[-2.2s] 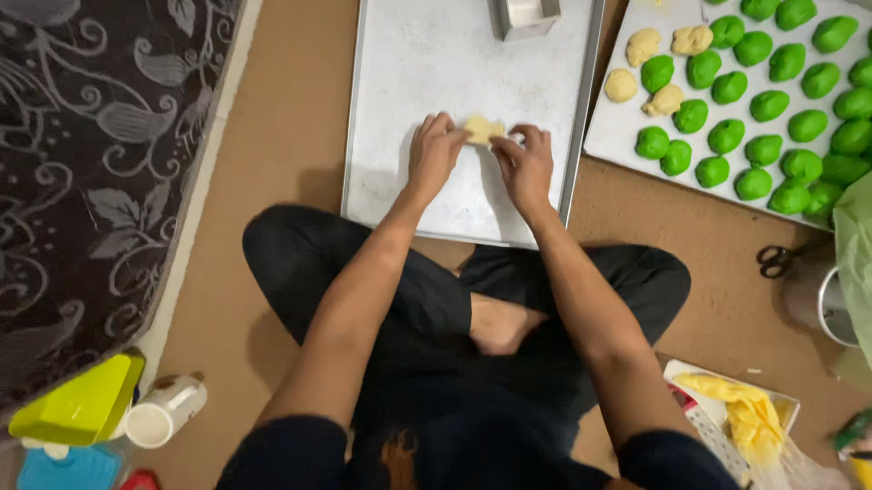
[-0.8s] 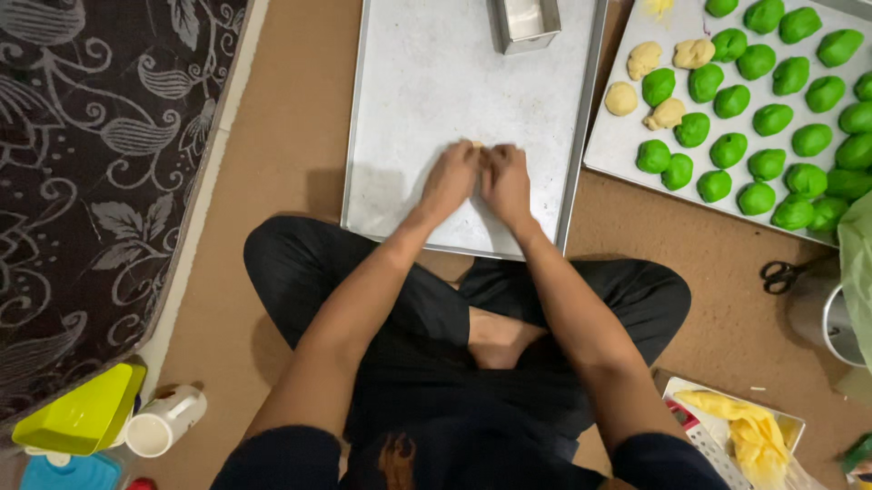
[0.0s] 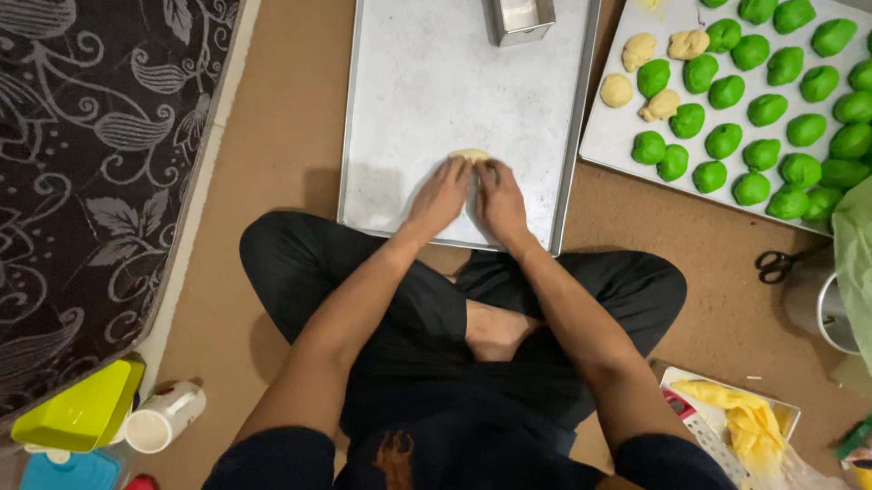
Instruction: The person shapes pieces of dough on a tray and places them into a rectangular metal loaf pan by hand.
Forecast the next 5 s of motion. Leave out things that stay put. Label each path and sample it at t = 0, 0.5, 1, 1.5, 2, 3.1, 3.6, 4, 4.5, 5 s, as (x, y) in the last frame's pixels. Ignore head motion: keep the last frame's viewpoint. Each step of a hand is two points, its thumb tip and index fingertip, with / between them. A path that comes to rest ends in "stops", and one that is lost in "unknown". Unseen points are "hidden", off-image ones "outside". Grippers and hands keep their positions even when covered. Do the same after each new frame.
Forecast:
pale yellow dough piece: (470, 157) (469, 169) (473, 159) (475, 165) (469, 166) (464, 164) (467, 168) (468, 169) (483, 182) (498, 98)
rectangular metal loaf pan: (522, 16) (522, 16) (522, 16) (522, 16) (522, 16) (522, 16) (522, 16) (522, 16) outside (497, 75)
left hand: (476, 190)/(479, 166) (477, 202)/(480, 180) (472, 193)/(469, 167) (493, 189)/(491, 164) (478, 189)/(472, 150) (468, 190)/(470, 165) (469, 188)/(474, 161) (469, 195)/(476, 160) (486, 186)/(486, 177) (513, 115)/(514, 83)
right hand: (478, 193)/(474, 164) (475, 204)/(467, 180) (480, 206)/(482, 177) (467, 186)/(471, 159) (473, 184)/(499, 143) (455, 198)/(464, 163) (463, 187)/(472, 153) (499, 174)/(504, 138) outside (531, 137)/(532, 132)

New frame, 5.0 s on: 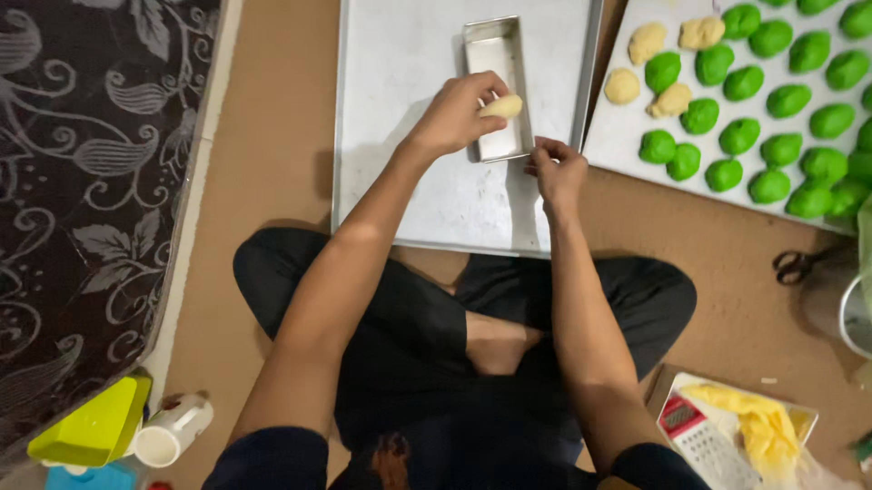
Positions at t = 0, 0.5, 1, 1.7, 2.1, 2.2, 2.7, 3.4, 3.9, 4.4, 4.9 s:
pale yellow dough piece: (499, 108) (508, 142) (515, 169) (487, 124) (469, 95) stops
pale yellow dough piece: (621, 86) (621, 86) (621, 86) (626, 91) (562, 147) (533, 194) (478, 252) (480, 183) (478, 178) (485, 178) (478, 183)
rectangular metal loaf pan: (497, 87) (501, 107) (501, 107) (489, 92) (464, 56) stops
left hand: (514, 134)/(515, 100) (520, 173)/(521, 167) (514, 174)/(520, 166) (500, 168)/(507, 158) (555, 159)/(560, 135) (550, 193)/(550, 176) (477, 248)/(476, 246) (481, 233)/(481, 219) (468, 231)/(471, 211) (477, 181)/(480, 153) (477, 213)/(480, 187)
right hand: (535, 148)/(537, 142) (547, 195)/(550, 186) (543, 185)/(542, 176) (637, 72)/(644, 88) (580, 161)/(585, 164) (552, 196)/(558, 194) (490, 258)/(493, 245) (473, 239)/(477, 215) (488, 237)/(483, 206) (505, 184)/(498, 152) (488, 217)/(472, 186)

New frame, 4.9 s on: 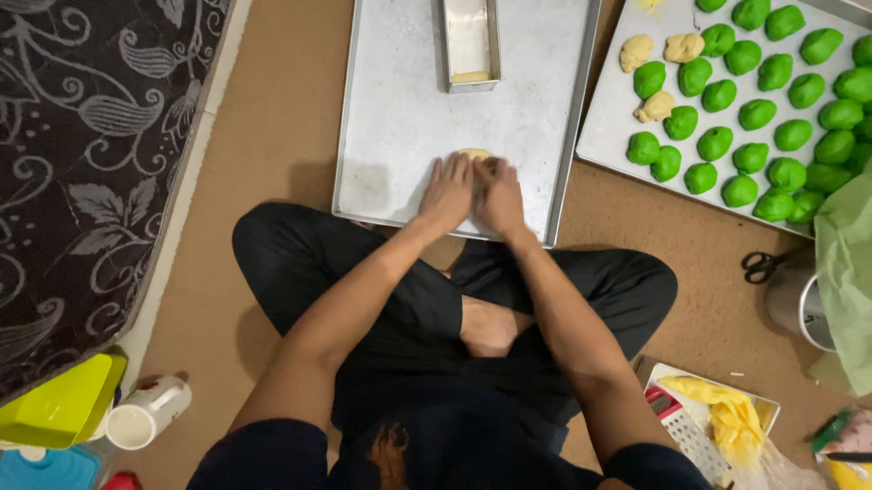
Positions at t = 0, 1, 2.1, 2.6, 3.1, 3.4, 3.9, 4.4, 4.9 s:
pale yellow dough piece: (476, 158) (481, 166) (472, 176) (474, 173) (471, 194) (474, 183) stops
left hand: (474, 183)/(478, 159) (475, 179)/(477, 163) (471, 219)/(472, 209) (478, 191)/(482, 167) (469, 199)/(470, 177) (470, 181)/(452, 172) (477, 196)/(472, 171) (470, 202)/(475, 170) (467, 206)/(472, 169)
right hand: (485, 189)/(471, 157) (500, 187)/(491, 159) (484, 230)/(477, 213) (471, 193)/(478, 170) (479, 202)/(480, 178) (495, 185)/(509, 171) (475, 195)/(490, 165) (466, 201)/(470, 173) (481, 202)/(483, 164)

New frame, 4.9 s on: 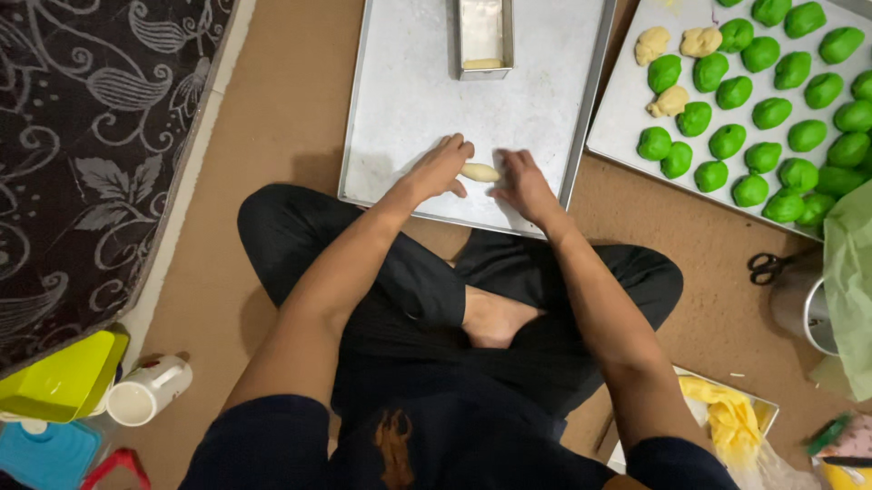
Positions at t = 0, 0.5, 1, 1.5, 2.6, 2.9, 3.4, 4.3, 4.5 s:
pale yellow dough piece: (478, 171) (478, 178) (479, 176) (477, 181) (492, 121) (486, 25) (481, 48) stops
left hand: (474, 199)/(480, 162) (482, 196)/(483, 167) (482, 192)/(487, 176) (475, 183)/(467, 159) (496, 142)/(497, 116) (484, 35)/(484, 21) (477, 29)/(472, 40) (506, 12)/outside (488, 57)/(497, 42)
right hand: (487, 195)/(491, 157) (488, 187)/(502, 164) (475, 194)/(480, 176) (492, 188)/(507, 167) (493, 137)/(496, 112) (492, 35)/outside (494, 37)/(476, 3) (665, 5)/outside (648, 13)/(659, 15)

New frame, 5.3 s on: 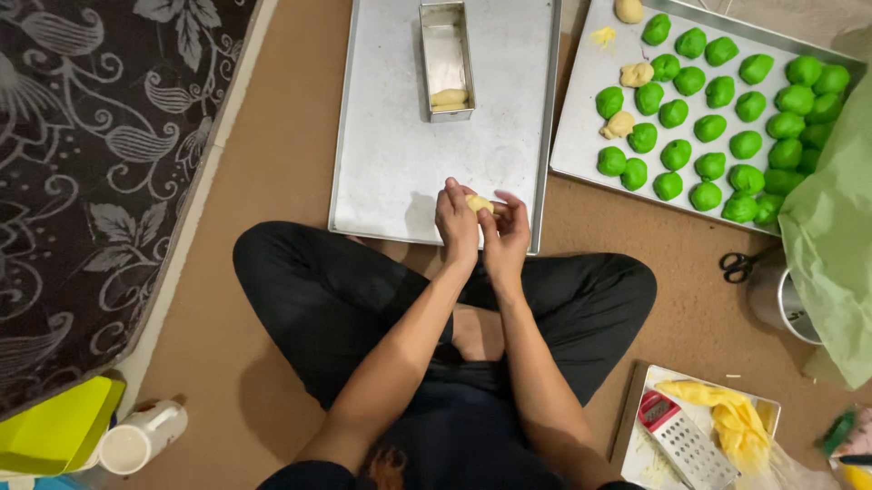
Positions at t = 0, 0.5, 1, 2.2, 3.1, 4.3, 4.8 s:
pale yellow dough piece: (478, 206) (481, 212) (465, 215) (467, 179) (462, 181) (460, 194) (462, 207)
left hand: (453, 183)/(473, 201) (489, 212)/(485, 196) (470, 206)/(472, 201) (465, 209)/(469, 197) (460, 207)/(468, 190) (464, 234)/(464, 202) (463, 227)/(465, 216)
right hand: (482, 215)/(496, 200) (490, 225)/(493, 218) (476, 215)/(476, 209) (469, 215)/(460, 186) (470, 217)/(461, 186) (468, 232)/(456, 197) (468, 236)/(457, 219)

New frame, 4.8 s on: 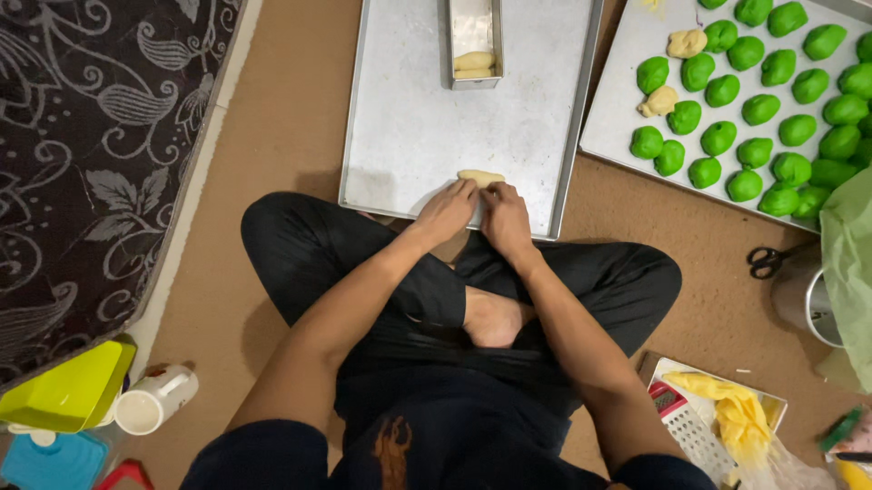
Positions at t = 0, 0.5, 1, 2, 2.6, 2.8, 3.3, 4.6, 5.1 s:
pale yellow dough piece: (480, 178) (487, 173) (481, 185) (481, 175) (480, 185) (483, 184) (491, 186) (494, 6) (491, 10)
left hand: (483, 204)/(485, 192) (476, 205)/(484, 172) (490, 198)/(489, 177) (470, 171)/(472, 162) (476, 206)/(484, 180) (475, 206)/(484, 179) (490, 208)/(501, 176) outside (494, 6)/(494, 10)
right hand: (487, 213)/(476, 194) (483, 206)/(490, 184) (469, 198)/(477, 173) (497, 184)/(499, 173) (475, 202)/(477, 177) (477, 205)/(483, 175) (499, 198)/(505, 164) (515, 175)/(514, 162) (515, 172)/(514, 160)

